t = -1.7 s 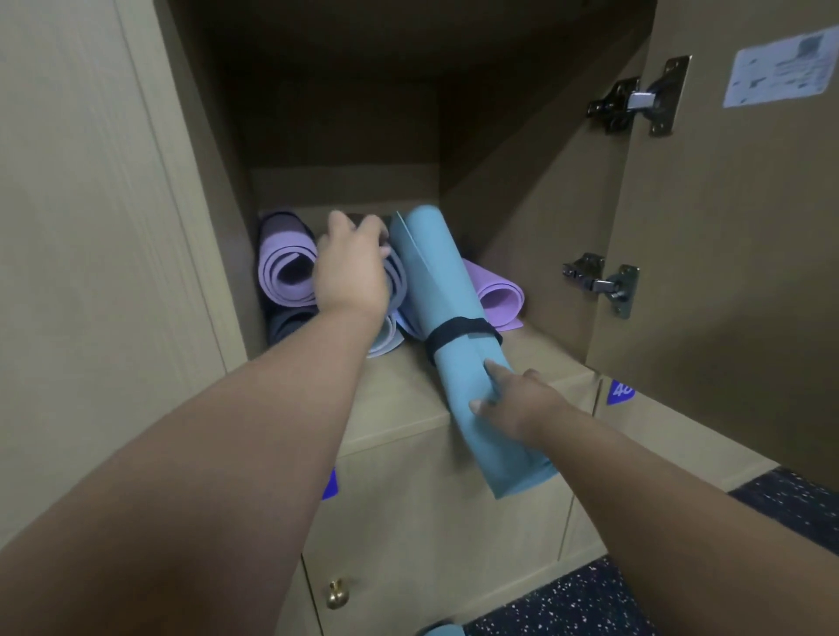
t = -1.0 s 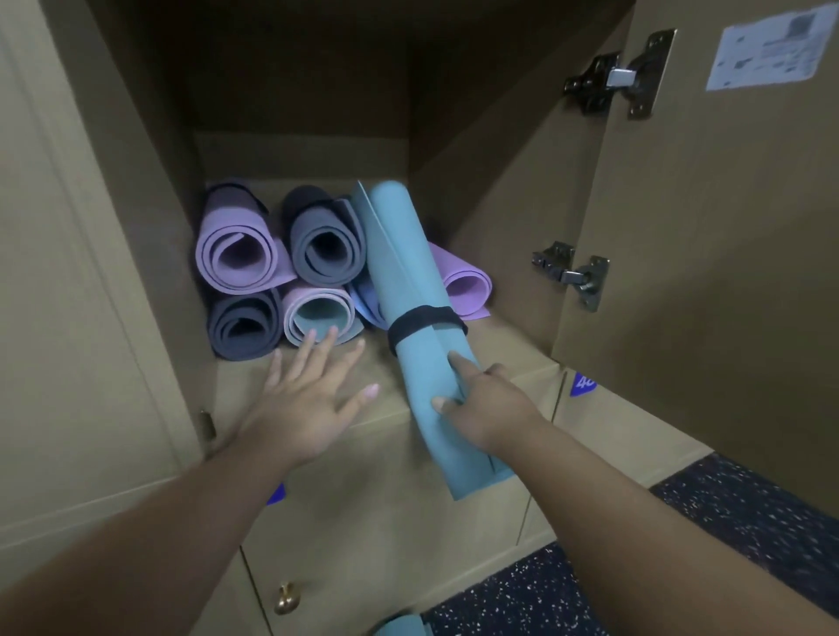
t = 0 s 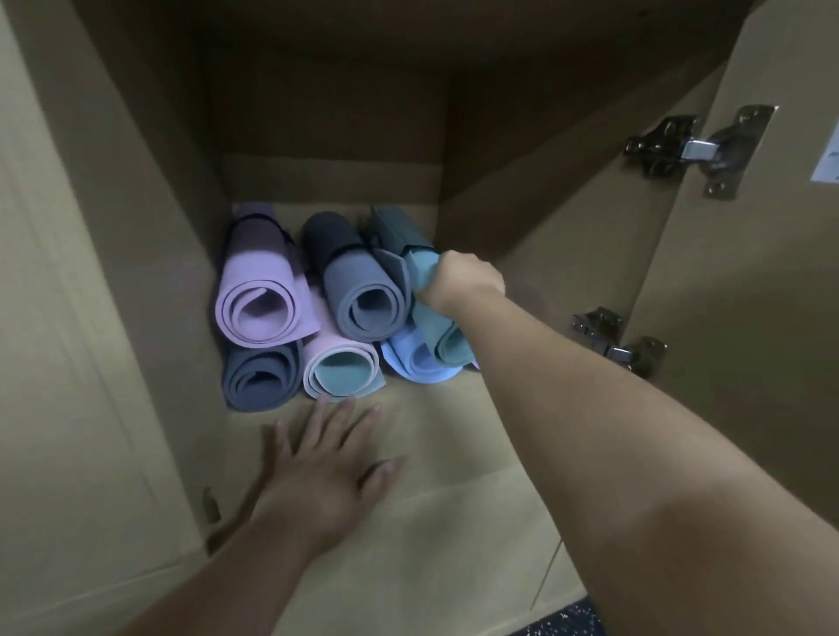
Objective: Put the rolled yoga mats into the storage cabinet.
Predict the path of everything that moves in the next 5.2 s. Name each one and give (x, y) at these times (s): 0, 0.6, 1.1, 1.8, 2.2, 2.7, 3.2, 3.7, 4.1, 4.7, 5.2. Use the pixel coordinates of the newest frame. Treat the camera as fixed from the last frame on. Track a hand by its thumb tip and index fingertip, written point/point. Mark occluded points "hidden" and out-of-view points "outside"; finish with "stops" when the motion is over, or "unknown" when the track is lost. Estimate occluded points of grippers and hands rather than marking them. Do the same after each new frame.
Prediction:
teal rolled yoga mat: (419, 275) (434, 275) (384, 241) (399, 281) (393, 274) stops
left hand: (387, 463)/(376, 394) (390, 462)/(378, 396) (398, 466)/(378, 396) (401, 467)/(378, 399) (397, 457)/(379, 399) (391, 457)/(388, 404) outside outside outside outside outside
right hand: (421, 285)/(440, 272) (463, 307)/(487, 284) (409, 266)/(402, 244) (432, 295)/(428, 266) (420, 303)/(435, 267) (513, 536)/(533, 486) outside outside outside outside outside

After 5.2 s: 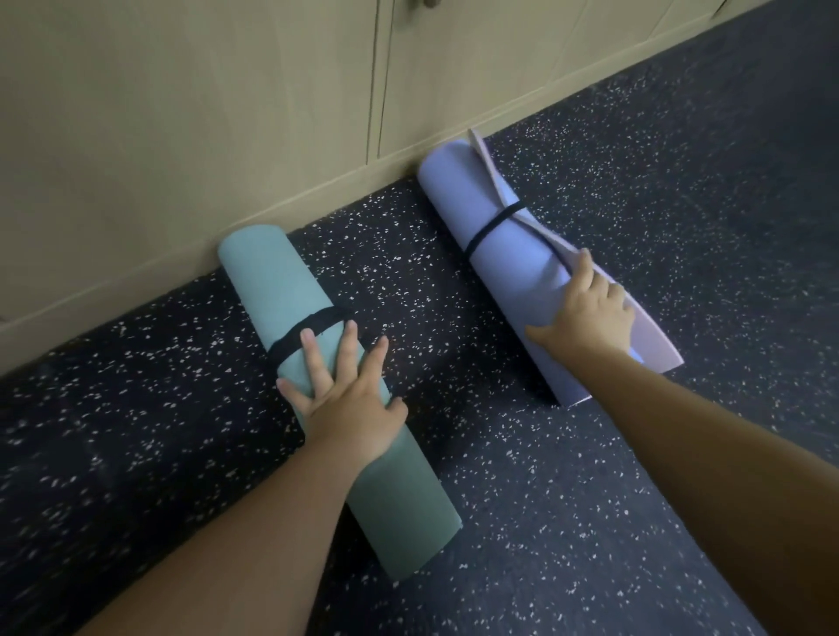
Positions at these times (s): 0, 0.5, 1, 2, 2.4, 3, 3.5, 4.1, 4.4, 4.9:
teal rolled yoga mat: (341, 397) (315, 416) (293, 433) hidden hidden hidden hidden hidden hidden hidden
periwinkle and pink rolled yoga mat: (531, 269) (462, 291) (451, 292) hidden hidden hidden hidden hidden hidden hidden
left hand: (398, 394)/(383, 331) (373, 413)/(318, 344) (343, 445)/(323, 365) unknown
right hand: (523, 328)/(588, 249) (454, 354)/(504, 282) (465, 394)/(506, 288) unknown

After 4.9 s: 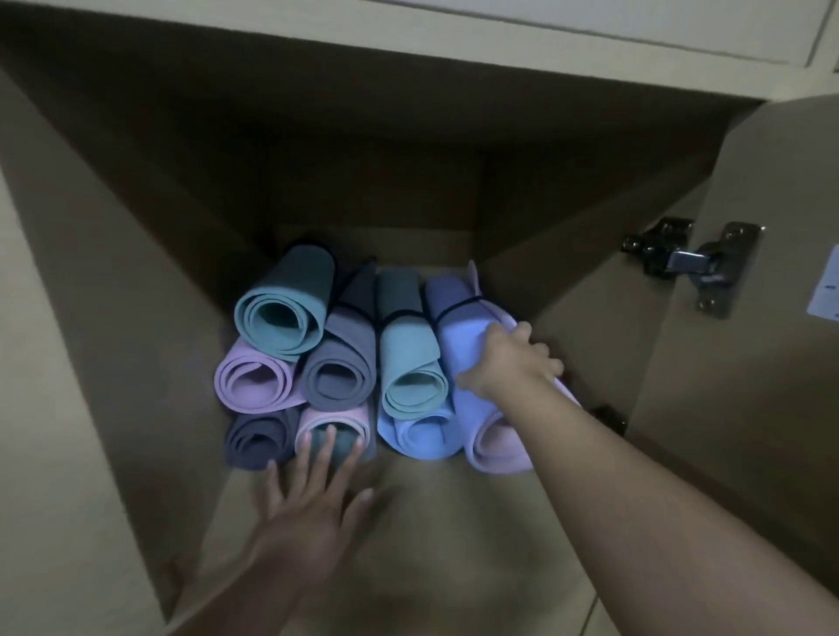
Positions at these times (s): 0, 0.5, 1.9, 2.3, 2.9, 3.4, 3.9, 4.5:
periwinkle and pink rolled yoga mat: (481, 361) (481, 352) (497, 311) stops
wooden cabinet door: (747, 367) (747, 367) (747, 367) outside outside outside outside (488, 474)
left hand: (358, 479)/(348, 434) (360, 481)/(352, 452) (781, 247)/(829, 147) outside outside outside unknown
right hand: (459, 375)/(494, 335) (467, 408)/(505, 368) outside unknown

